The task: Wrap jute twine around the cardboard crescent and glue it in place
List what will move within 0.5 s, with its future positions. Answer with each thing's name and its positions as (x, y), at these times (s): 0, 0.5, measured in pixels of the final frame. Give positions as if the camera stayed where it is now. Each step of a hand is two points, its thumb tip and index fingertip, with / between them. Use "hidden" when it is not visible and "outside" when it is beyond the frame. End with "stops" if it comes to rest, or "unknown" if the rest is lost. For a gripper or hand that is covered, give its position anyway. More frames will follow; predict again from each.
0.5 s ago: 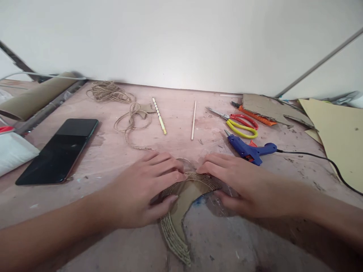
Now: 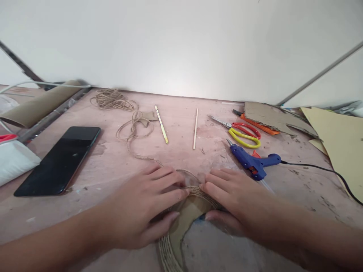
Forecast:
left hand: (176, 208)/(189, 201) (183, 213)/(191, 193)

